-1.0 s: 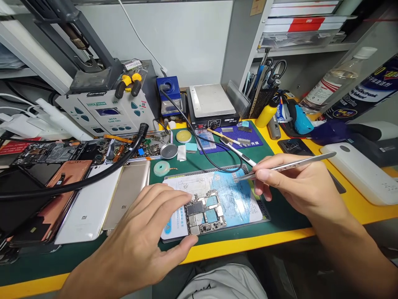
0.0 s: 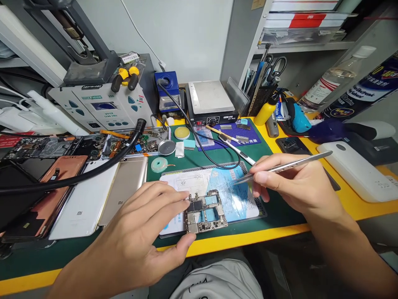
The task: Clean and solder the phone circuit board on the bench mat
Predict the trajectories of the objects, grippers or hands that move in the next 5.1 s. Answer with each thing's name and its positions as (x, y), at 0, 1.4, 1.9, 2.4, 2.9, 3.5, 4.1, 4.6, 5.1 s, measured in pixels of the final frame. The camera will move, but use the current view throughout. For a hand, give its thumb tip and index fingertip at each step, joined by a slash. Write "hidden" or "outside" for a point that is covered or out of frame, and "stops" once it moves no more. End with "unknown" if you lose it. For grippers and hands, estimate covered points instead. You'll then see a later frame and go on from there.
long steel tweezers: (283, 168) (257, 203) stops
right hand: (250, 178)/(252, 177) (224, 220)/(224, 221) (223, 218)/(223, 218) (222, 218)/(224, 218) (223, 216)/(225, 218) (222, 216)/(224, 217) (223, 220)/(223, 219) (224, 216)/(225, 218) (224, 216)/(226, 219)

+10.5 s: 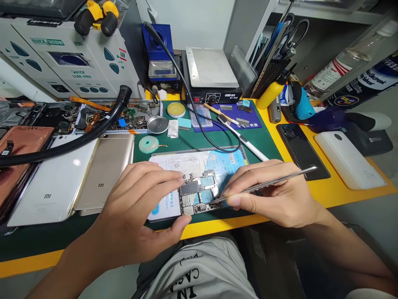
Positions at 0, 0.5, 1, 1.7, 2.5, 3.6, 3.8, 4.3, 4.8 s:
long steel tweezers: (261, 186) (260, 186) (260, 186) (265, 189) (262, 188) (246, 204) (248, 206) (250, 213) (252, 212)
right hand: (223, 203)/(225, 204) (222, 204)/(223, 205) (222, 202)/(223, 205) (226, 206)/(229, 210) (227, 202)/(226, 209) (207, 210)/(203, 208) (208, 212)/(202, 212) (209, 217)/(204, 216) (212, 211)/(208, 213)

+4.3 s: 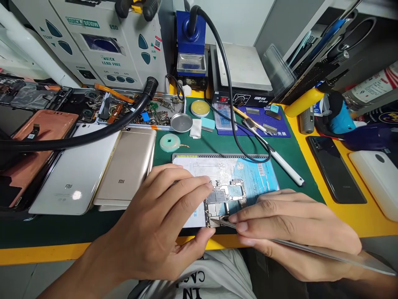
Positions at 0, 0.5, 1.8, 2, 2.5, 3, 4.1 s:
phone circuit board: (225, 202) (225, 202) (228, 216) (228, 214) (227, 216) (223, 210) (223, 207)
long steel tweezers: (298, 246) (303, 244) hidden hidden (284, 148) stops
gold-handled craft knife: (249, 120) (249, 120) (249, 120) (250, 120) (352, 86) (296, 245) (287, 281)
left hand: (204, 217)/(212, 190) (204, 217)/(212, 189) (211, 229)/(214, 199) (211, 229)/(213, 199) (214, 234)/(216, 200) (201, 219)/(212, 197) (201, 219)/(209, 191)
right hand: (241, 238)/(236, 235) (246, 231)/(242, 233) (273, 143)/(274, 129) (262, 126)/(264, 113) (289, 128)/(281, 120) (245, 233)/(253, 241) (233, 236)/(236, 249)

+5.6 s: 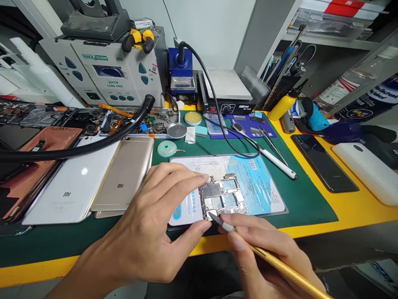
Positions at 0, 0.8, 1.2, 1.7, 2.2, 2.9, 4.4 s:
gold-handled craft knife: (271, 258) (265, 267) (258, 261) (243, 252) (239, 257) (259, 271) (284, 235)
right hand: (231, 230)/(235, 237) (233, 238)/(233, 245) (234, 235)/(234, 242) (237, 235)/(229, 243) (231, 235)/(226, 244) (231, 238)/(230, 246) (284, 239)/(264, 226)

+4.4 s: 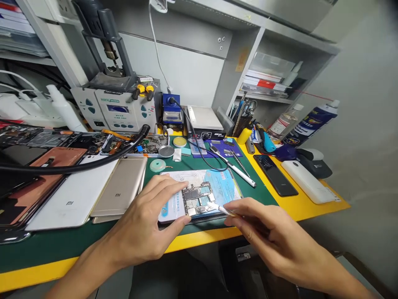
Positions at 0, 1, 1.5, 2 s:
gold-handled craft knife: (239, 219) (208, 208) (207, 202) (207, 208)
right hand: (237, 220)/(224, 211) (232, 215)/(207, 214) (228, 205)/(205, 209) (230, 212)/(206, 214)

